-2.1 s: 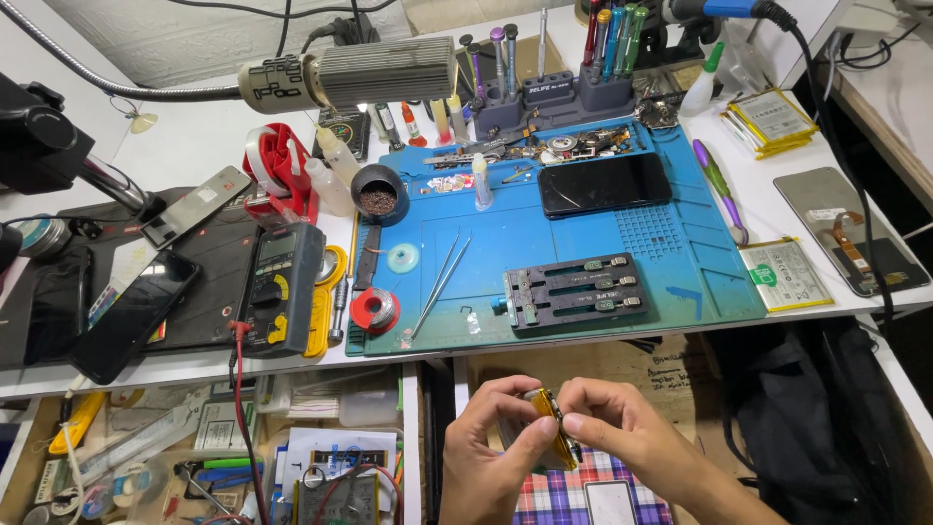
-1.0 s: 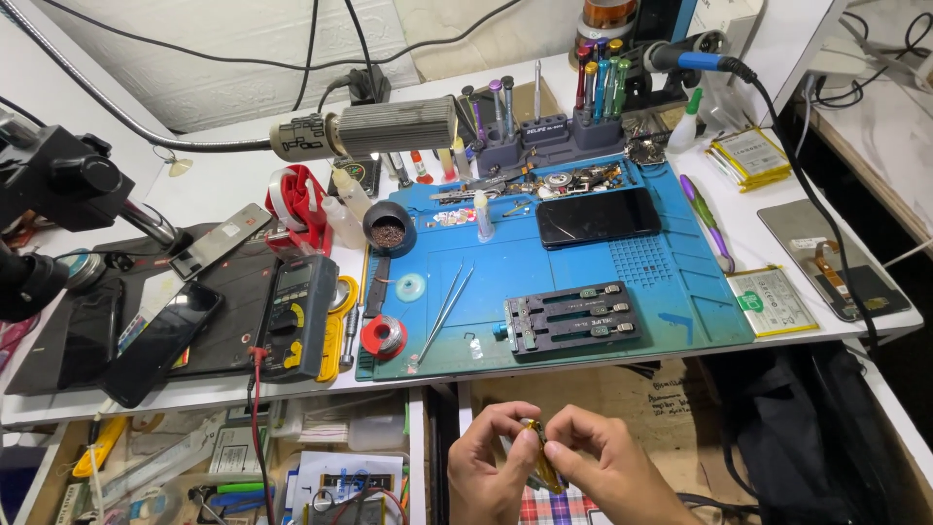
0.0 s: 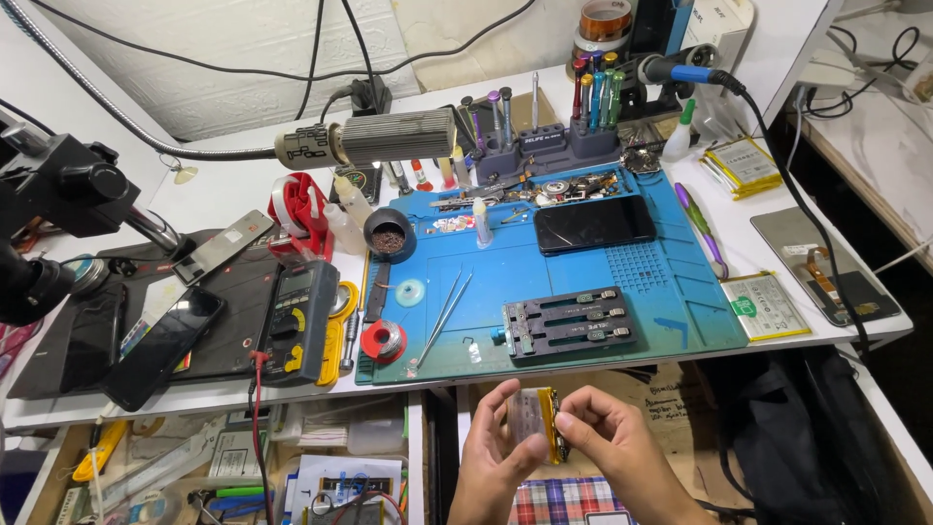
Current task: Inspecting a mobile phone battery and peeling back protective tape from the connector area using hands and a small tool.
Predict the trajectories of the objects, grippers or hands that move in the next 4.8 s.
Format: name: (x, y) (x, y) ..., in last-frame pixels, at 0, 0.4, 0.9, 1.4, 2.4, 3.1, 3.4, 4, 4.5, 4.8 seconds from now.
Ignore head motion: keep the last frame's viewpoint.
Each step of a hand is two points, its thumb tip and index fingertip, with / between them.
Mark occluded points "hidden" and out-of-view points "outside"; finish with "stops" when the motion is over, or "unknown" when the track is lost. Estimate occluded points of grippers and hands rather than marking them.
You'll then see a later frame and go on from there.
silver phone battery with yellow tape: (534, 424) (531, 425) (530, 427) (528, 429) (493, 426) (492, 427) (491, 426) (537, 470) (545, 428) (546, 438)
left hand: (544, 431)/(520, 382) (552, 439)/(527, 387) (516, 414)/(498, 378) (521, 422)/(506, 383) (491, 404)/(476, 410) (491, 408)/(472, 411) (496, 409)/(473, 415) (556, 449)/(535, 417) (551, 465)/(558, 458) (543, 479)/(571, 482)
right hand: (555, 416)/(559, 427) (553, 420)/(555, 431) (560, 412)/(559, 424) (558, 416)/(578, 424) (541, 443)/(525, 421) (545, 440)/(546, 438) (545, 438)/(536, 416) (549, 475)/(580, 487) (554, 422)/(569, 466) (552, 443)/(583, 478)

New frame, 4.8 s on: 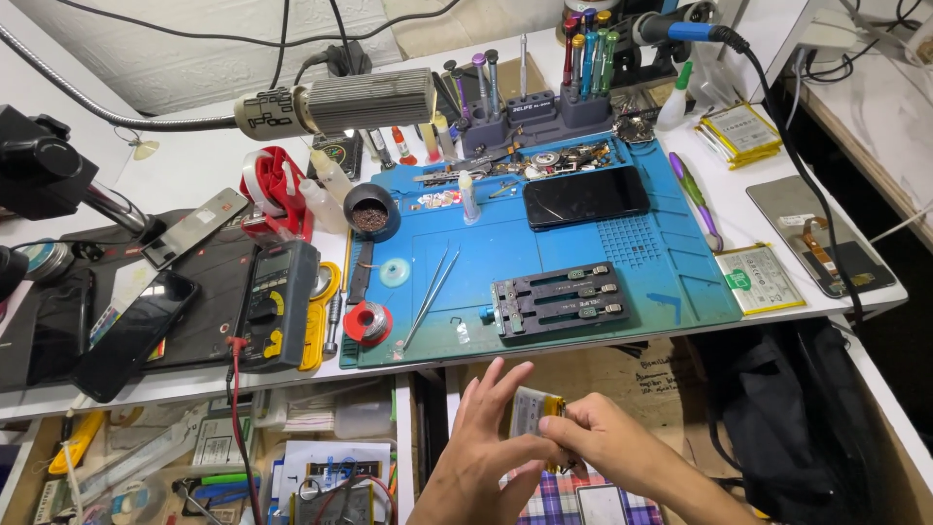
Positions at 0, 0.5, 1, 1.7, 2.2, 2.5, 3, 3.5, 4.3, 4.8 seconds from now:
silver phone battery with yellow tape: (535, 420) (534, 410) (605, 322) (613, 321) (605, 326) (604, 325) (602, 325) (598, 328) (595, 328) (580, 344)
curved metal tweezers: (432, 296) (432, 296) (441, 278) (527, 369) (539, 387) (538, 394) (533, 397) (536, 399) (530, 393) (520, 418)
left hand: (532, 462)/(560, 465) (511, 437)/(512, 424) (454, 317)/(434, 296) (524, 387)/(545, 364) (528, 400)/(538, 389) (528, 401)/(535, 405) (523, 400)/(530, 417) (529, 401)/(534, 414) (519, 395)/(527, 416) (551, 419)/(532, 388)
right hand: (541, 425)/(573, 460) (542, 409)/(552, 448) (613, 342)/(584, 341) (619, 336)/(585, 363) (611, 340)/(580, 367) (607, 345)/(594, 389) (602, 349)/(584, 386) (597, 352)/(590, 390) (594, 353)/(572, 366) (576, 367)/(562, 366)

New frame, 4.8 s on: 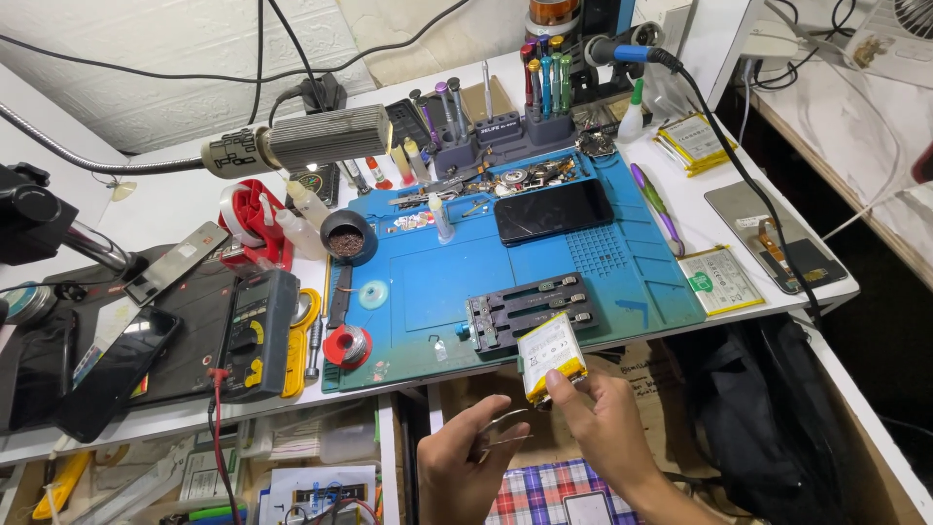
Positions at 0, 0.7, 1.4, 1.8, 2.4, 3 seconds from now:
silver phone battery with yellow tape: (551, 356) (573, 338) (572, 335) (571, 339) stops
curved metal tweezers: (491, 433) (511, 412) (513, 413) (514, 419) (513, 421) (505, 418)
left hand: (524, 432)/(504, 402) (503, 422)/(510, 425) (505, 421)/(516, 433) (510, 423)/(520, 438) (507, 425)/(512, 433) (498, 421)/(503, 436)
right hand: (547, 378)/(536, 378) (569, 362)/(567, 406) (572, 362)/(559, 369) (567, 367)/(553, 364) stops

